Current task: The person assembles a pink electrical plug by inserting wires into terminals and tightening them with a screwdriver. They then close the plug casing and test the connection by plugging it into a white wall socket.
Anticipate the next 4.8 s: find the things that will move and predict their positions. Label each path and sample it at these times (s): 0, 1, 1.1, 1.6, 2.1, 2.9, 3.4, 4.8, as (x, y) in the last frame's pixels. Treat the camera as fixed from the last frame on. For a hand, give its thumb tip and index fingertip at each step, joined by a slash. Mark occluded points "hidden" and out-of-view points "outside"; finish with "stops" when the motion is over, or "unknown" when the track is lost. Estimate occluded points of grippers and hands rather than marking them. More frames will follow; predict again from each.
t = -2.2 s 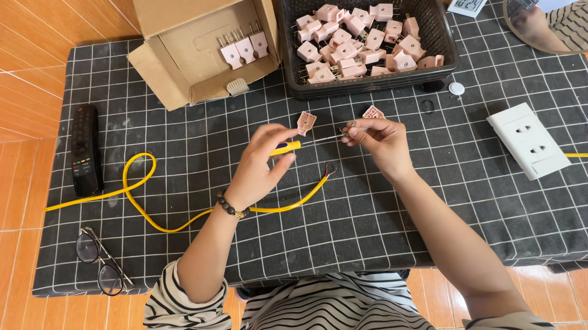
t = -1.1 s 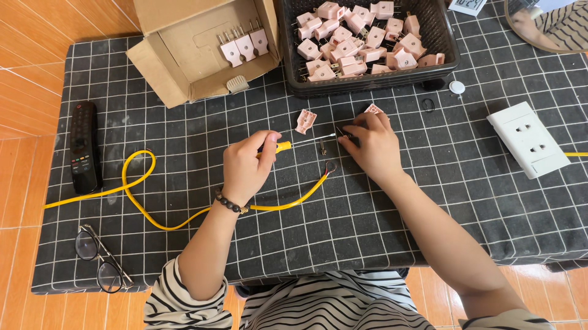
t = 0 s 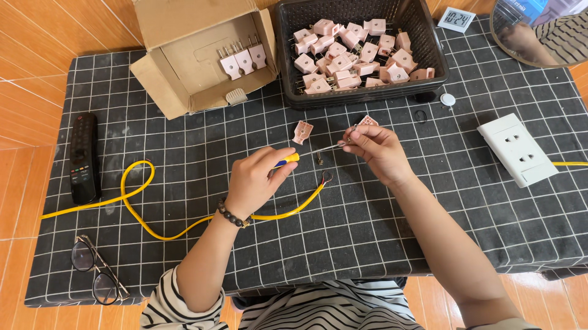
yellow and blue screwdriver: (294, 158) (294, 160) (292, 158) (294, 155) (294, 158) (288, 153) (292, 156) (254, 142)
left hand: (292, 163)/(294, 150) (287, 158)/(294, 156) (293, 160)/(296, 147) (288, 159)/(295, 149) (282, 153)/(291, 153) (287, 158)/(287, 144) (290, 161)/(293, 150) (254, 146)/(253, 137)

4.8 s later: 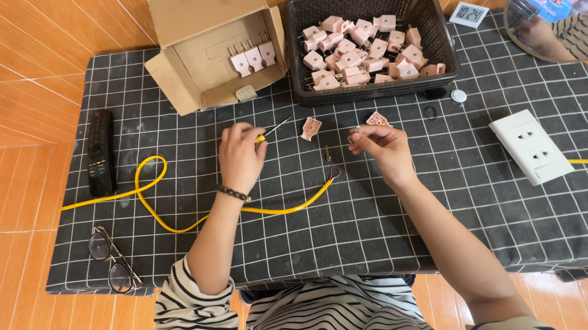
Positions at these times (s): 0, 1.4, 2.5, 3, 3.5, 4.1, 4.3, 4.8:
yellow and blue screwdriver: (262, 138) (261, 138) (261, 138) (261, 138) (261, 138) (262, 139) (261, 138) (291, 146)
yellow electrical cable: (198, 223) (206, 213) (208, 212) (210, 210) (209, 211) (204, 216) (198, 221) (203, 217)
metal plug pin with screw terminal: (352, 138) (342, 148) stops
left hand: (262, 143)/(261, 133) (324, 182)/(320, 183) (322, 179)/(318, 183) (319, 179)/(316, 183) (319, 179)/(316, 184) (270, 149)/(266, 135) (254, 147)/(257, 134) (286, 150)/(283, 139)
right hand: (353, 135)/(352, 132) (347, 145)/(343, 141) stops

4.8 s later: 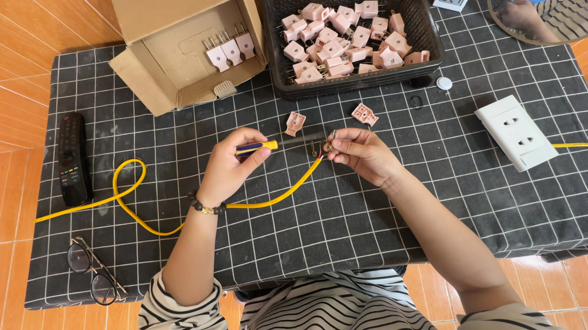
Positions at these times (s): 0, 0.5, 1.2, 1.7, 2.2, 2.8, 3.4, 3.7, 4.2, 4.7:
yellow and blue screwdriver: (273, 145) (270, 150) (270, 152) (272, 149) (272, 154) (271, 153) (274, 156) (278, 157) (271, 149) (293, 178)
yellow electrical cable: (181, 226) (183, 222) (184, 222) (182, 224) (183, 223) (183, 222) (184, 221) (186, 221) (187, 219) (189, 213)
metal plug pin with screw terminal: (331, 143) (328, 144) (327, 144) (327, 145) (326, 146) (326, 145) (326, 146) (328, 146) (333, 137) (323, 121)
left hand: (269, 149)/(266, 137) (266, 149)/(263, 144) (263, 148)/(263, 153) (264, 153)/(266, 144) (266, 151)/(269, 142) (267, 155)/(274, 149) (265, 151)/(268, 132) (272, 157)/(284, 151) (278, 157)/(280, 142) (295, 178)/(290, 174)
right hand: (334, 142)/(327, 139) (332, 142)/(325, 139) (329, 144)/(326, 140) (329, 146)/(328, 142) (326, 147)/(326, 144) (327, 148)/(326, 145) (329, 146)/(326, 143) (330, 146)/(328, 143) (340, 131)/(336, 129) (339, 129)/(331, 123)

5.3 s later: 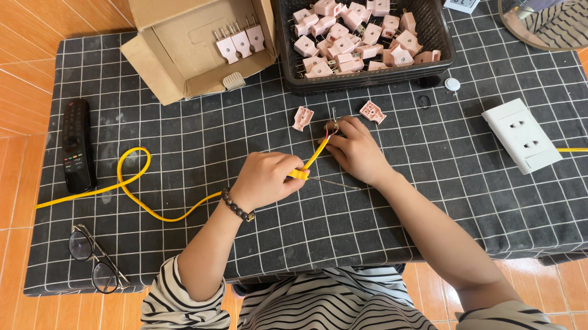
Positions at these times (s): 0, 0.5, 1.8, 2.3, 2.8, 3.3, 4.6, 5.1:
yellow and blue screwdriver: (303, 176) (305, 181) (310, 189) (308, 187) (307, 187) (308, 187) (310, 194) (310, 195)
metal plug pin with screw terminal: (335, 132) (347, 123) (351, 136) (350, 139) stops
metal plug pin with screw terminal: (334, 121) (339, 123) (343, 137) stops
left hand: (303, 175)/(301, 170) (303, 180)/(303, 175) (309, 187)/(307, 184) (306, 185)/(305, 181) (304, 186)/(304, 181) (305, 186)/(303, 181) (308, 195)/(307, 185) (308, 196)/(307, 186)
right hand: (325, 145)/(327, 143) (349, 122)/(348, 117) (347, 129)/(345, 121) (347, 132)/(342, 126) (346, 134)/(340, 126) (348, 136)/(341, 126) (344, 136)/(338, 131) (342, 134)/(337, 132)

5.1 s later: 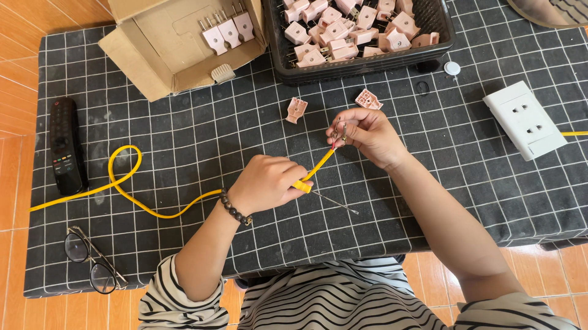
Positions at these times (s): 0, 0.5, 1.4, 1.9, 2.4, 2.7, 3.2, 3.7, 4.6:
yellow and blue screwdriver: (307, 189) (287, 148) (281, 145) (284, 142) (282, 144) (284, 145) (288, 144) (308, 161) (253, 125)
yellow electrical cable: (191, 204) (188, 209) (189, 206) (188, 206) (189, 205) (190, 204) (190, 207) (185, 214) (189, 210)
metal plug pin with screw terminal: (344, 133) (344, 134) (338, 132) (339, 131) (339, 131) (340, 130) (341, 131) (328, 153) (334, 130)
left hand: (305, 190)/(303, 180) (284, 156)/(286, 144) (276, 147)/(281, 140) (279, 148)/(288, 148) (271, 143)/(274, 120) (275, 145)/(277, 121) (281, 148)/(292, 140) (305, 163)/(308, 155) (307, 161)/(308, 157)
right hand: (338, 125)/(333, 123) (336, 122)/(332, 120) (334, 122)/(331, 119) (333, 123)/(330, 121) (332, 122)/(331, 120) (335, 122)/(332, 120) (336, 122)/(334, 120) (318, 144)/(317, 140) (335, 124)/(328, 120)

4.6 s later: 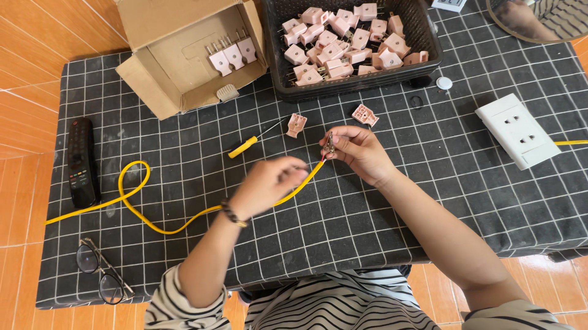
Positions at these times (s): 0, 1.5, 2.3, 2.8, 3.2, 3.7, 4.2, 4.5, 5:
yellow and blue screwdriver: (254, 139) (254, 139) (253, 141) (282, 153) (278, 152) (277, 150) (278, 148) (281, 149) (279, 153)
metal plug pin with screw terminal: (325, 146) (320, 137) (313, 145) stops
left hand: (305, 173)/(307, 169) (307, 178)/(311, 177) (249, 150)/(249, 136) (280, 154)/(282, 145) (276, 154)/(277, 146) (275, 155)/(278, 146) (274, 153)/(277, 135) (278, 159)/(280, 139) (270, 148)/(276, 147)
right hand: (331, 138)/(325, 134) (333, 135)/(330, 133) stops

